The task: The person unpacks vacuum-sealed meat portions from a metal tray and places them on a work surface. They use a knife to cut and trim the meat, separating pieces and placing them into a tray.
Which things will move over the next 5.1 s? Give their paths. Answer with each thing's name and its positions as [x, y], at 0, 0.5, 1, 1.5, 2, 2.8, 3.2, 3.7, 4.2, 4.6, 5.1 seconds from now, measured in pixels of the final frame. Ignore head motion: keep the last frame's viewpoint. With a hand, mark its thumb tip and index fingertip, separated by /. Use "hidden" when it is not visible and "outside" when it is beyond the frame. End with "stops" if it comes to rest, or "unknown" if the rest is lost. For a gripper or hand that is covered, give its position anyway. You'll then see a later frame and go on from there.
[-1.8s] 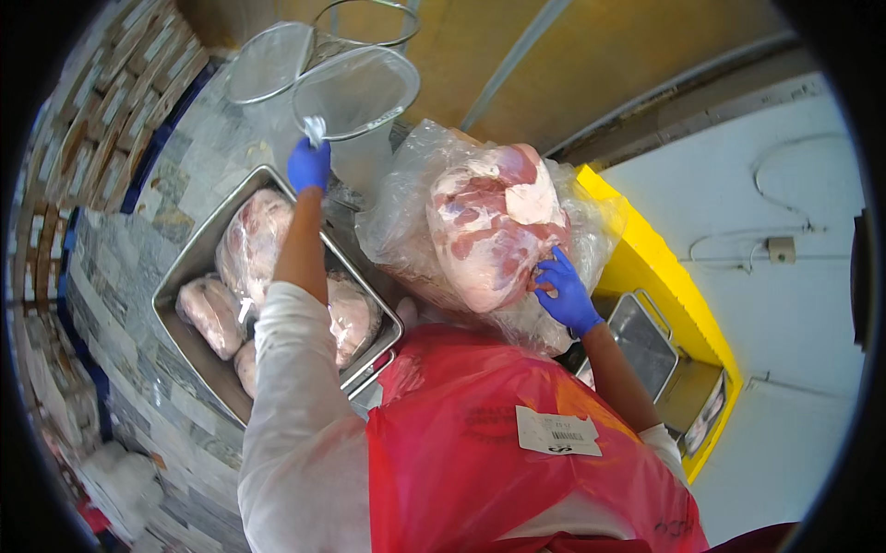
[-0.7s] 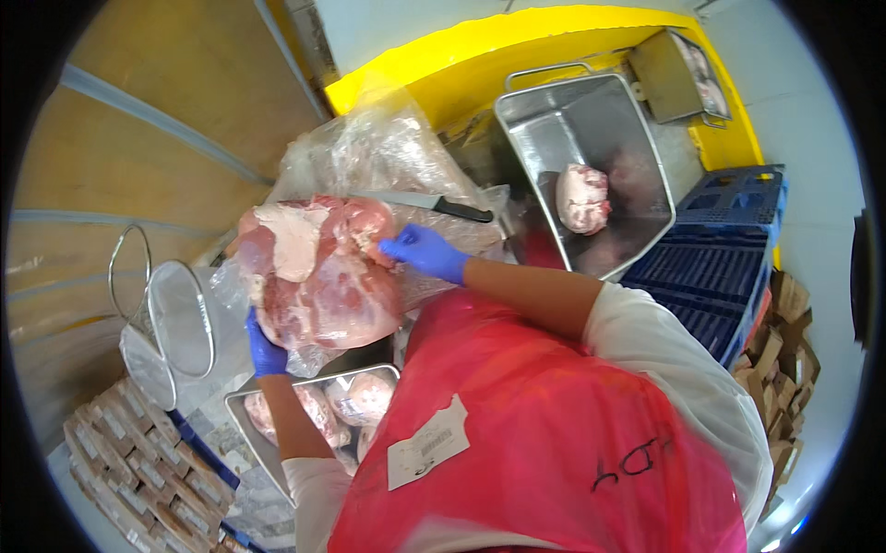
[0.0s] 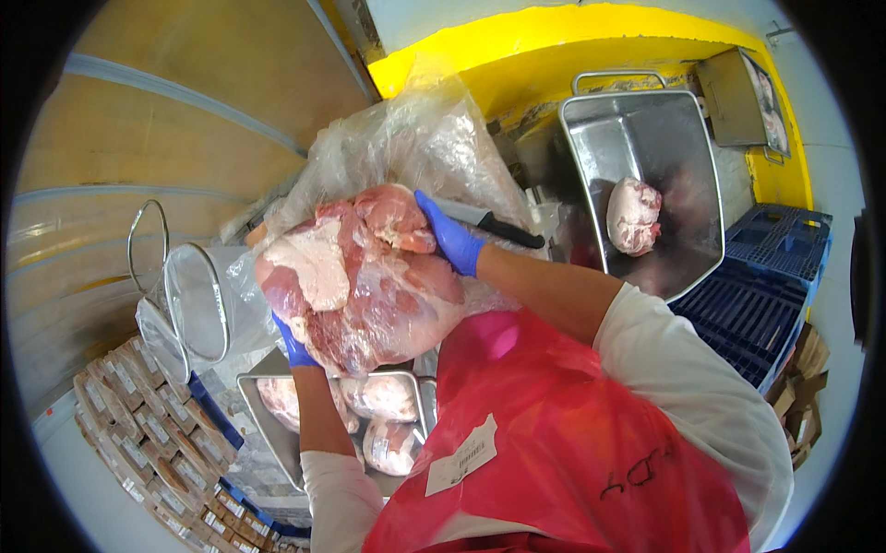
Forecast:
large unwrapped pork cut: [360, 279] [370, 279] [473, 254] [530, 251] stops
black-handled knife: [476, 217] [476, 217] [476, 217] [476, 217] [476, 217] [317, 258] [322, 259] [323, 261] [328, 257] [322, 258] [317, 262]
clear plastic cover sheet: [408, 173] [408, 173] [408, 173] [408, 173] [408, 173] [334, 250] [319, 263] stops
left hand: [284, 298]/[293, 281] [279, 277]/[285, 260] [341, 237]/[371, 239] [311, 273]/[318, 263] [266, 338]/[252, 331] [208, 272]/[206, 268] [188, 273]/[186, 272] [216, 304]/[219, 310] [203, 306]/[207, 310] [223, 308]/[224, 311] [260, 307]/[252, 286]
right hand: [418, 193]/[392, 220] [436, 207]/[409, 236] [524, 282]/[497, 266] [485, 295]/[485, 301] [343, 262]/[350, 252] [315, 293]/[325, 281] stops

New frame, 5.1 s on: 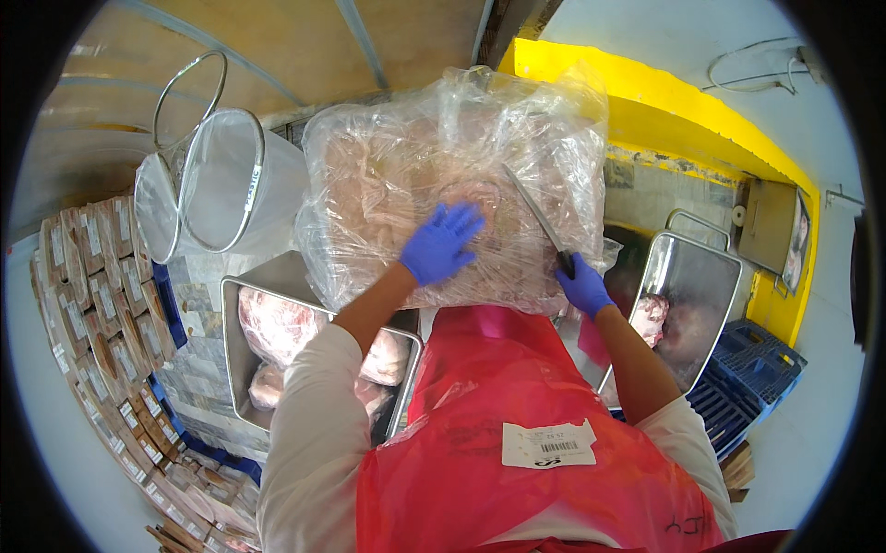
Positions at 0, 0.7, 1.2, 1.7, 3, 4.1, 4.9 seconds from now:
black-handled knife: [543, 221] [539, 225] [536, 226] [535, 226] [542, 219] [563, 187] [539, 161]
clear plastic cover sheet: [454, 194] [469, 195] [481, 188] [506, 198] [457, 204] [450, 199] [457, 216]
left hand: [471, 246]/[478, 210] [457, 169]/[464, 137] [442, 63]/[427, 68] [556, 105]/[536, 95] [356, 246]/[325, 228] [345, 264]/[347, 272] [353, 302]/[350, 307]
right hand: [558, 272]/[569, 261] [555, 274]/[564, 260] [551, 276]/[560, 265] [549, 278]/[556, 266] [556, 270]/[564, 260] [433, 231]/[431, 194] [559, 208]/[569, 184]

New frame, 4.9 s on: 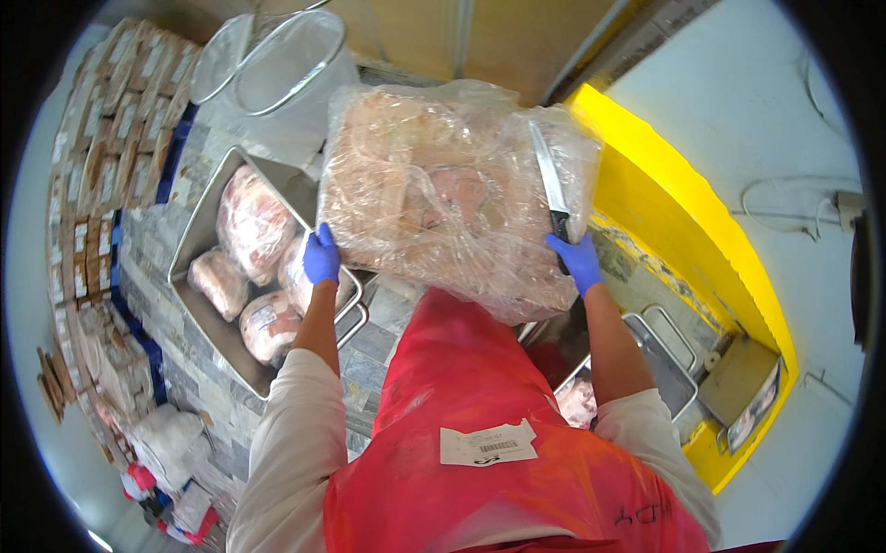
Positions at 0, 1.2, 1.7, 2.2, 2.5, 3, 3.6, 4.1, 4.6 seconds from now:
clear plastic cover sheet: [457, 194] [317, 200] stops
large pork leg with skin: [270, 328] [270, 328] [269, 325] [268, 320] [280, 313] [308, 304] [289, 311] [279, 311] [286, 279]
clear plastic meat bag with label: [270, 325] [270, 325] [267, 326] [267, 320] [278, 314] [305, 305] [286, 310] [275, 309] [280, 279]
left hand: [326, 225]/[320, 231] [277, 360]/[280, 365] [268, 335]/[278, 335] [272, 347]/[278, 345] [282, 329]/[289, 345] [299, 346]/[309, 331] [294, 354]/[303, 340] [274, 341]/[280, 327] [245, 284]/[267, 273]
right hand: [549, 239]/[569, 229] [317, 317]/[323, 300] [263, 309]/[270, 290] [261, 290]/[273, 264] [275, 292]/[285, 271] [262, 269]/[268, 266] [277, 269]/[292, 251] [291, 290]/[300, 287] [334, 275]/[346, 282]

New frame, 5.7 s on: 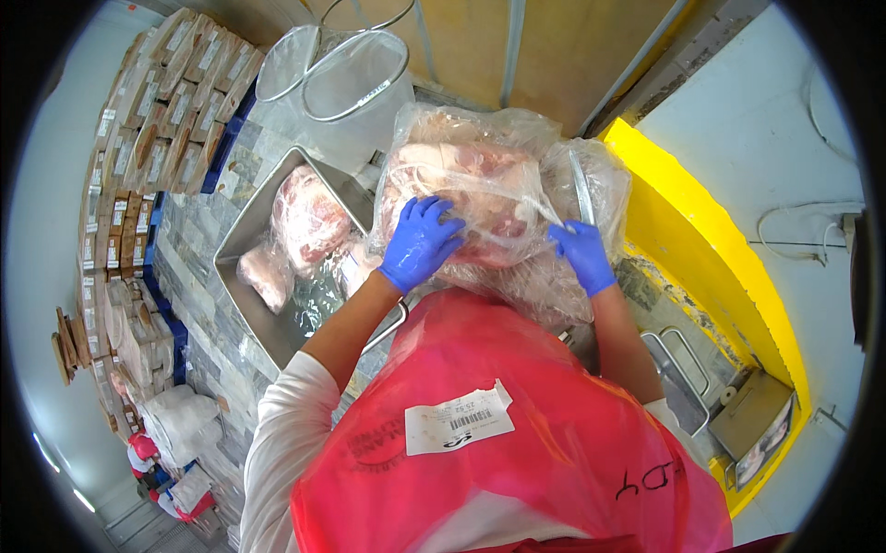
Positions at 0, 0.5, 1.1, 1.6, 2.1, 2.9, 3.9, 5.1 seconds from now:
large pork leg with skin: [464, 202] [461, 200] [460, 203] [457, 209] [457, 209] [460, 201] [451, 219] [451, 219]
clear plastic meat bag with label: [468, 202] [421, 212] [442, 214] [442, 217] [440, 217] [459, 218] [454, 226] [437, 227]
left hand: [458, 243]/[462, 221] [304, 258]/[308, 252] [405, 192]/[396, 188] [402, 193]/[409, 194] [380, 190]/[390, 184] [432, 281]/[441, 284] [434, 283]/[436, 267] [318, 285]/[323, 288]
right hand: [551, 231]/[554, 240] [511, 203]/[525, 172] [449, 219]/[434, 196] [461, 220]/[464, 212] [466, 224]/[471, 189] [490, 275]/[493, 268] [568, 255]/[560, 258] [485, 222]/[488, 215]

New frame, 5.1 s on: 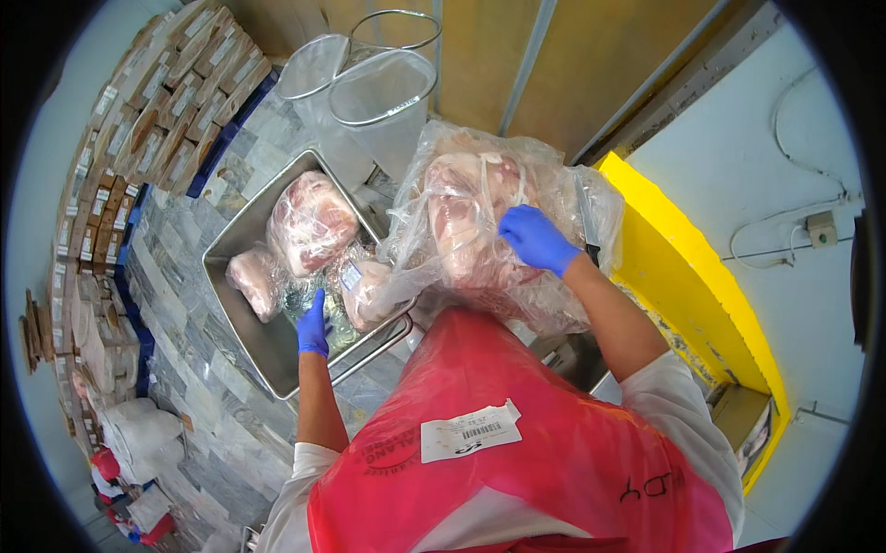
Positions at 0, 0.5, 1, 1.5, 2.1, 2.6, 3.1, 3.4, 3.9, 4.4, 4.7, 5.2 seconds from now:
large pork leg with skin: [478, 221] [480, 228] [474, 217] [475, 220] [475, 220] [475, 220] [472, 217] [486, 192] [470, 189] [485, 174] [496, 181] [495, 189]
clear plastic meat bag with label: [457, 232] [480, 205] [463, 212] [478, 224] [478, 227] [474, 228] [470, 231] [480, 218] [456, 215] [469, 201] [481, 214] [416, 235]
left hand: [320, 291]/[322, 298] [467, 142]/[455, 142] [366, 124]/[375, 143] [418, 231]/[416, 245] [425, 255]/[423, 249] [432, 280]/[439, 285] [437, 263]/[446, 270] [453, 162]/[463, 166] [444, 218]/[428, 228] [465, 156]/[424, 153] [439, 221]/[424, 216] [289, 264]/[296, 261]
right hand: [503, 228]/[504, 222] [518, 140]/[520, 127] [517, 292]/[519, 289] [560, 263]/[574, 240] [569, 259]/[576, 247] [555, 218]/[552, 208] [540, 216]/[519, 226] [551, 191]/[536, 200] [542, 176]/[528, 178] [538, 204]/[515, 200] [530, 237]/[507, 239] [501, 254]/[508, 246]

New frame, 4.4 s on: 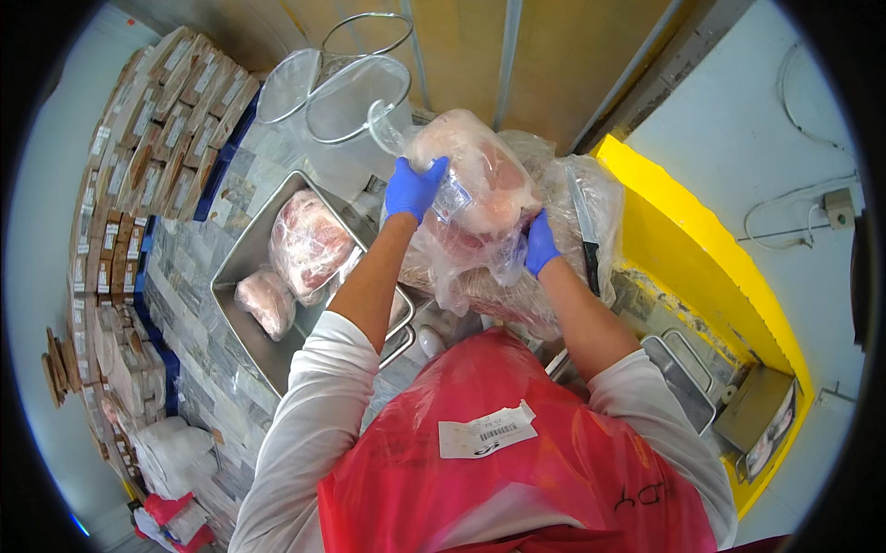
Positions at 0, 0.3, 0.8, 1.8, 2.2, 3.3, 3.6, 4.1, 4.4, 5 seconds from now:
large pork leg with skin: [471, 180] [482, 187] [480, 196] [480, 196] [476, 198] [473, 201] [465, 216] [454, 210] [458, 212] [465, 208]
clear plastic meat bag with label: [460, 207] [475, 219] [408, 248] [452, 236] [443, 234] [444, 230] [402, 208] [326, 256] [358, 296] [355, 314]
left hand: [446, 164]/[407, 164] [430, 232]/[416, 227] [291, 285]/[297, 281] [417, 230]/[421, 233] [418, 216]/[423, 220] [410, 197]/[416, 210] [327, 160]/[343, 174] [226, 252]/[237, 260] [288, 322]/[298, 326] [312, 351]/[325, 343]
right hand: [535, 203]/[511, 200] [529, 239]/[506, 242] [494, 263]/[502, 253] [448, 256]/[453, 233] [489, 229]/[530, 178] [531, 211]/[510, 215] [540, 238]/[506, 233] [460, 252]/[465, 236] [494, 229]/[503, 224] [478, 135]/[488, 128]

